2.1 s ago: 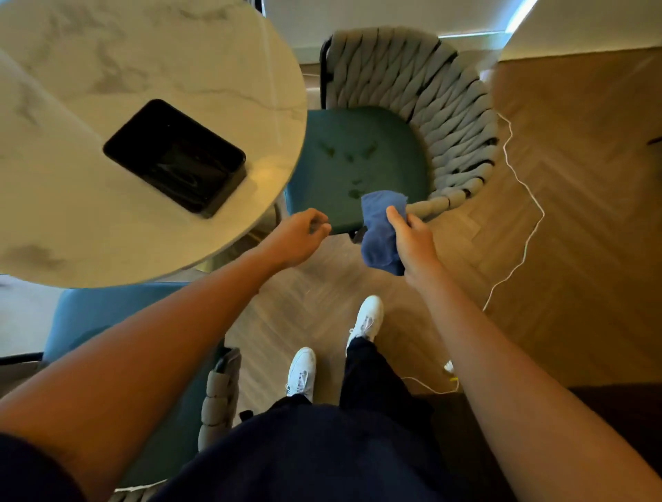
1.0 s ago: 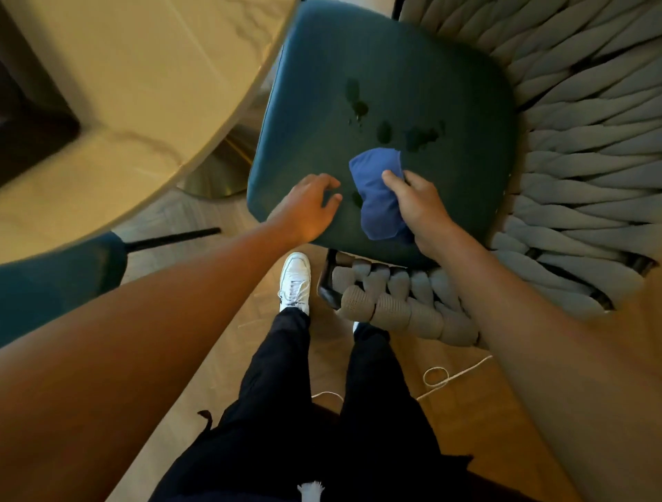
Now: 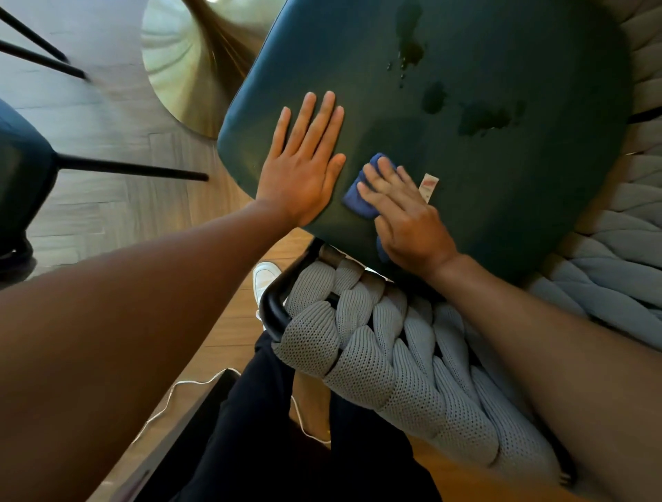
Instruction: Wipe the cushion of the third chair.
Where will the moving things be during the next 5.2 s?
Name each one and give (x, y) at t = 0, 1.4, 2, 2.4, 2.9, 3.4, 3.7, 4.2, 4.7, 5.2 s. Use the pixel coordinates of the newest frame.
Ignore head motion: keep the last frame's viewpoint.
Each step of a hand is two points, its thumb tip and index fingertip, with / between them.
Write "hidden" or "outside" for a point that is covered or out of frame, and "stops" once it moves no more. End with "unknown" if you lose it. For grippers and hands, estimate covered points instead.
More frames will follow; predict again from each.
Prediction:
blue cloth rag: (369, 191) (465, 173) (435, 197) (513, 94) (440, 146) (428, 70) (390, 110) (433, 20) (374, 88) (382, 57)
left hand: (339, 155)/(332, 110) (396, 162)/(399, 111) (402, 152)/(405, 101) (413, 135)/(388, 76) (409, 135)/(387, 76) (365, 103)/(340, 46) (355, 99)/(339, 48) (351, 72)/(333, 14) (343, 79)/(329, 17) (320, 77)/(318, 30)
right hand: (383, 207)/(364, 185) (474, 190)/(474, 150) (471, 189)/(442, 177) (491, 121)/(538, 77) (461, 162)/(438, 143) (420, 102)/(446, 42) (410, 130)/(397, 94) (446, 42)/outside (395, 101)/(373, 93) (394, 84)/(378, 54)

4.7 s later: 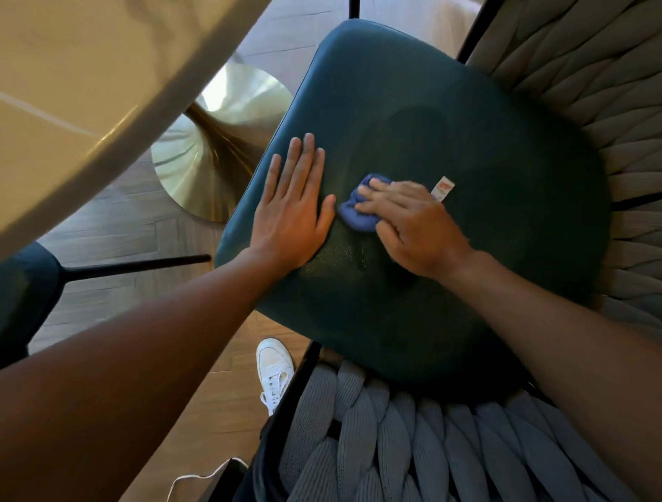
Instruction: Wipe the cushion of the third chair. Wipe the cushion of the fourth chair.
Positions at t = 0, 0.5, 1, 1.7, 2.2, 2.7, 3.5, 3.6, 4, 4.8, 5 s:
blue cloth rag: (361, 205) (366, 175) (350, 311) outside hidden hidden hidden hidden hidden hidden hidden
left hand: (331, 196)/(315, 147) (310, 197)/(305, 157) (315, 238)/(319, 197) (435, 496)/(427, 430) unknown
right hand: (382, 217)/(361, 206) (380, 198)/(363, 171) (370, 313)/(349, 313) outside unknown

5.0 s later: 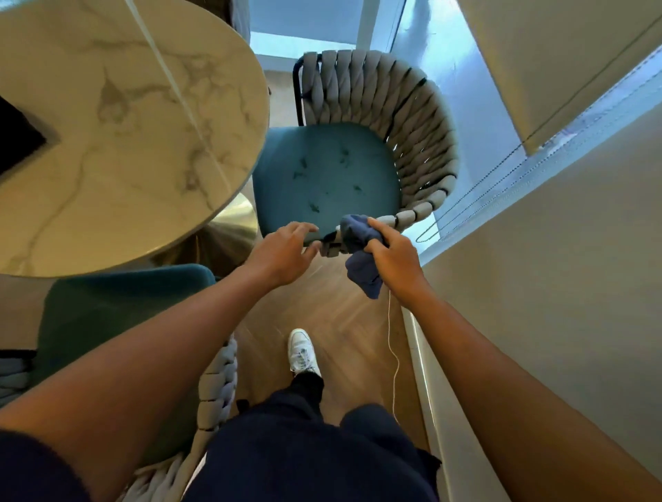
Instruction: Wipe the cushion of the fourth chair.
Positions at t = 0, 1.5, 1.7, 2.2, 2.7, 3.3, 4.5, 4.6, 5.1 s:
blue cloth rag: (361, 254) (304, 156) (298, 164) (312, 176) (308, 182) (337, 146) (334, 176) (342, 180) (345, 153)
left hand: (320, 242)/(315, 227) (289, 187)/(278, 175) (289, 189)/(278, 176) (288, 185)/(276, 172) (288, 185)/(276, 172) (312, 164)/(303, 151) (336, 176)/(326, 169) (338, 181)/(335, 173) (349, 152)/(336, 144)
right hand: (371, 242)/(368, 220) (306, 165)/(307, 148) (309, 173)/(299, 162) (319, 165)/(309, 168) (317, 185)/(308, 187) (347, 148)/(338, 140) (367, 168)/(368, 154) (367, 168)/(368, 155) (373, 168)/(376, 156)

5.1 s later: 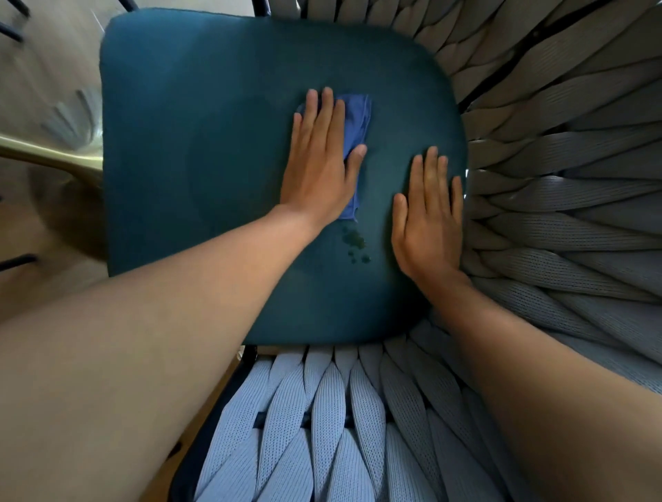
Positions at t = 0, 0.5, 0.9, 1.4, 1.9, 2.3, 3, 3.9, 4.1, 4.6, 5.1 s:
blue cloth rag: (346, 135) (358, 217) (366, 125) (357, 213) (364, 250) (352, 246) (272, 251) (227, 216) (254, 213) (286, 298) (233, 255)
left hand: (356, 140)/(331, 100) (356, 220)/(366, 191) (374, 137)/(351, 91) (352, 210)/(353, 178) (339, 262)/(357, 234) (322, 255)/(345, 226) (248, 263)/(248, 231) (210, 225)/(190, 195) (239, 237)/(226, 208) (274, 313)/(268, 279) (174, 251)/(205, 238)
right hand: (406, 193)/(427, 157) (419, 197)/(434, 161) (412, 200)/(431, 165) (414, 207)/(433, 169) (409, 215)/(427, 177) (391, 231)/(397, 188) (340, 238)/(345, 195) (312, 242)/(319, 199) (310, 242)/(318, 199) (306, 242)/(311, 201) (203, 261)/(218, 281)

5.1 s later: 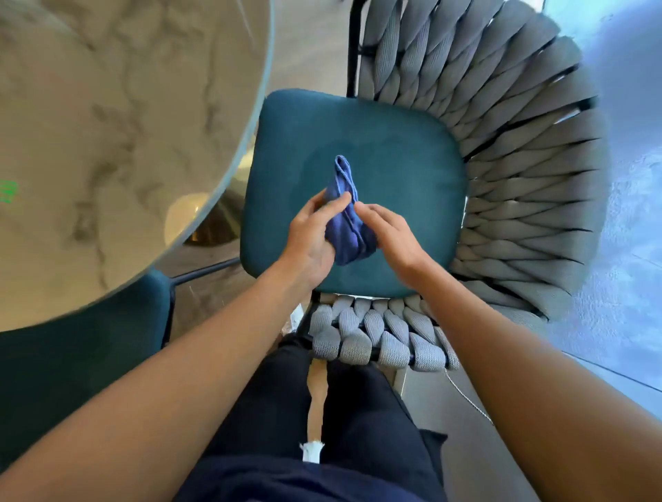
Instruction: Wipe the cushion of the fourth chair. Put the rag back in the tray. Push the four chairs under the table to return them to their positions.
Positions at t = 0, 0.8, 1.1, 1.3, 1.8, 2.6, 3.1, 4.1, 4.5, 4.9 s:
blue cloth rag: (346, 215) (150, 130) outside outside outside outside outside hidden hidden hidden
teal chair with woven gray back: (403, 186) (403, 186) (403, 186) (403, 186) (403, 186) (403, 186) (403, 186) (386, 193) (379, 174) (374, 170)
left hand: (349, 199)/(348, 201) (23, 168)/(15, 142) outside outside outside outside (54, 166)/(74, 148) (353, 362)/(352, 331) (323, 339)/(320, 309) (326, 329)/(323, 298)
right hand: (356, 205)/(347, 221) (181, 118)/(179, 82) outside outside outside outside (160, 177)/(144, 169) (430, 365)/(421, 335) (400, 347)/(394, 319) (404, 336)/(393, 310)

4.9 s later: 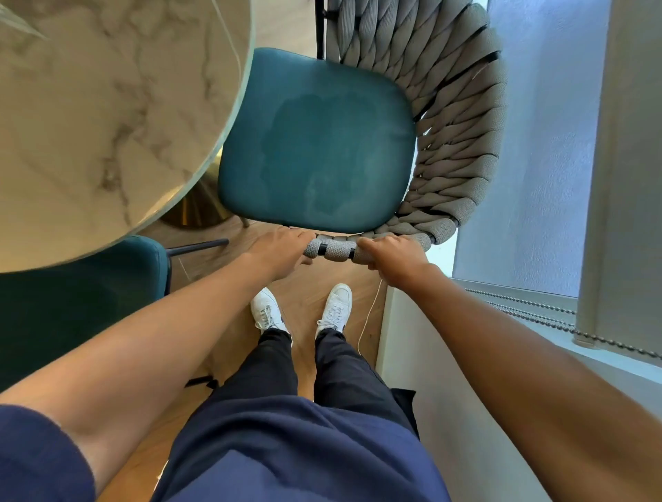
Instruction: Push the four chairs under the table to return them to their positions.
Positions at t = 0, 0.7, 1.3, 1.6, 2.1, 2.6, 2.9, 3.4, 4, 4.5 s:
teal chair with woven gray back: (67, 305) (67, 305) (67, 305) (67, 305) (67, 305) (67, 305) outside (15, 371) (31, 349) (28, 336)
teal chair with woven gray back: (346, 145) (350, 136) (326, 167) stops
left hand: (310, 262)/(306, 239) (255, 286)/(245, 248) (90, 470)/(76, 436) outside outside outside outside outside outside outside
right hand: (373, 262)/(364, 243) (300, 260)/(300, 249) (110, 434)/(110, 411) outside outside outside outside outside outside outside

